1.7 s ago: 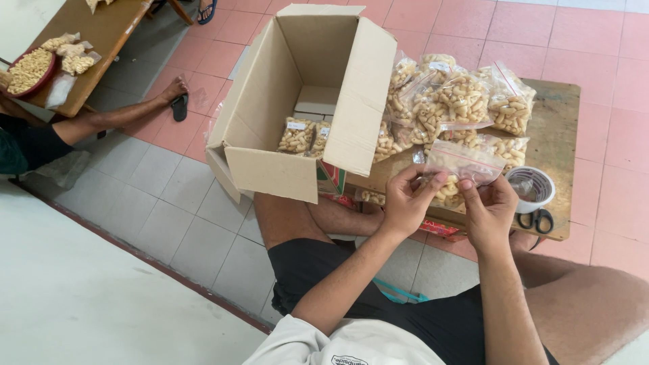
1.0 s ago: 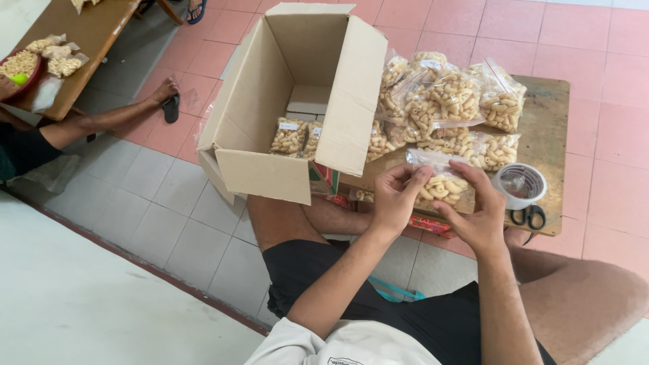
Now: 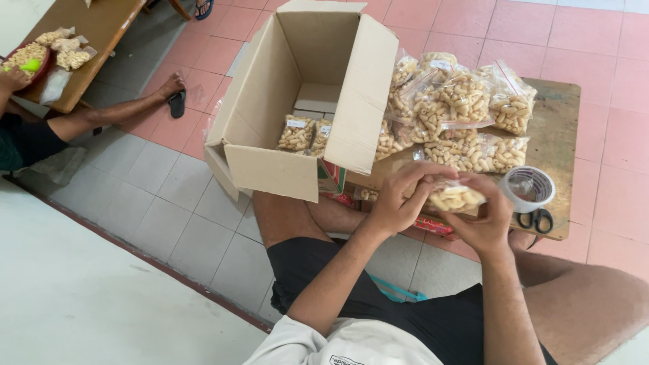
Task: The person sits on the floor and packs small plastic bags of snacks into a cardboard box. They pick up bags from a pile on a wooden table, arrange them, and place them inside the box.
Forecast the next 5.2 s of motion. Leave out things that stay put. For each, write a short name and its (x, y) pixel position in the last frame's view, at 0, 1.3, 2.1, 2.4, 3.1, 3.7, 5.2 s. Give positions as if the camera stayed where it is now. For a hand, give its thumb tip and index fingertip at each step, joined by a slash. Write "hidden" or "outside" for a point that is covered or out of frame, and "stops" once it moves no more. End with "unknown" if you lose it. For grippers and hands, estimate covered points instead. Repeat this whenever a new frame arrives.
small clear zip bag of snacks: (453, 197) (279, 58) (311, 108) (311, 103) (308, 111) (301, 103) (301, 103)
small clear zip bag of snacks: (453, 153) (453, 153) (453, 153) (453, 153) (453, 153) (453, 153) (440, 156)
left hand: (431, 178)/(458, 173) (285, 71)/(264, 30) (317, 111)/(314, 88) (309, 103)/(306, 91) (315, 98)/(320, 87) (333, 122)/(300, 139) (329, 147)/(318, 158)
right hand: (435, 207)/(467, 181) (400, 193)/(400, 180) (384, 187)/(380, 180) (383, 186)/(379, 180) (379, 193)/(375, 184) (406, 186)/(405, 177) (404, 191)/(408, 179)

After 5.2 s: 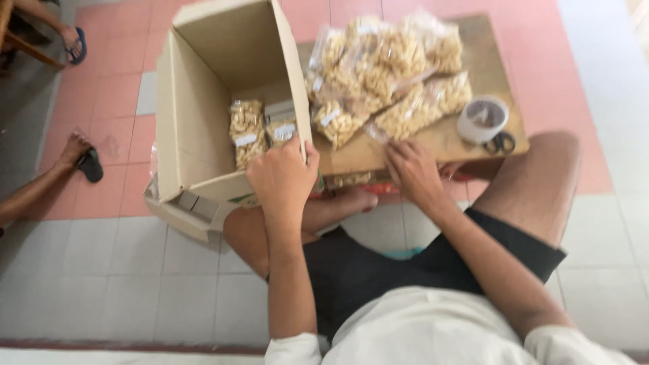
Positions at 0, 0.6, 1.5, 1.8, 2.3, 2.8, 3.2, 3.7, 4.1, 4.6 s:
small clear zip bag of snacks: (403, 118) (399, 134) (428, 167) (452, 176) (434, 162) (428, 171) (433, 172) (442, 145) (429, 136) (423, 139)
left hand: (307, 146)/(299, 162) (305, 144)/(295, 165) (345, 145)/(308, 121) (457, 193)/(436, 169) (430, 170)/(411, 149) (426, 165)/(417, 151) (434, 172)/(421, 156) (405, 162)/(409, 140) (413, 162)/(408, 147) (411, 154)/(399, 147)
right hand: (386, 162)/(385, 150) (397, 171)/(397, 170) (441, 147)/(439, 146) (481, 154)/(490, 141) (448, 150)/(445, 146) (432, 156)/(436, 156) (443, 156)/(445, 158) (469, 118)/(464, 119) (454, 113)/(447, 110) (428, 135)/(439, 124)

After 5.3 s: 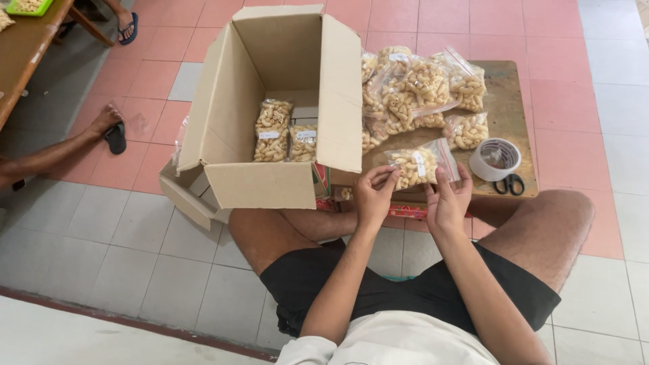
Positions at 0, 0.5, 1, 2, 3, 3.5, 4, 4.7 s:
small clear zip bag of snacks: (416, 165) (411, 168) (411, 168) (417, 172) (418, 165) (432, 170) (436, 172) (275, 62)
left hand: (400, 172)/(396, 166) (397, 178)/(386, 165) (394, 170)/(380, 165) (399, 174)/(393, 170) (403, 171)/(395, 158) (428, 186)/(405, 155) (411, 205)/(399, 155) (280, 166)/(271, 152)
right hand: (439, 168)/(459, 164) (427, 174)/(434, 160) (444, 173)/(454, 168) (450, 174)/(424, 168) (426, 178)/(439, 157) (430, 197)/(454, 156) (428, 199)/(456, 151) (283, 89)/(291, 57)

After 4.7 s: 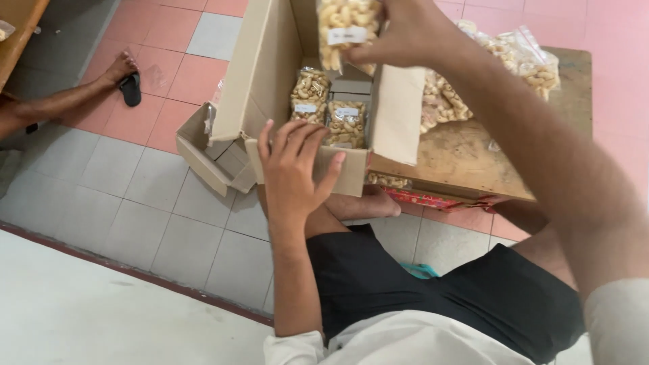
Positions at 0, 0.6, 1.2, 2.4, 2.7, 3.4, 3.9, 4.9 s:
small clear zip bag of snacks: (349, 27) (342, 85) (347, 83) (355, 86) stops
left hand: (342, 151)/(329, 133) (336, 146)/(323, 130) (336, 143)/(325, 131) (344, 157)/(331, 148) stops
right hand: (350, 60)/(361, 21) (335, 94)/(345, 82) (343, 86)/(332, 72) (550, 171)/(546, 160) (532, 181)/(527, 173) (542, 156)/(562, 132) (511, 156)/(532, 130) (513, 157)/(533, 130)

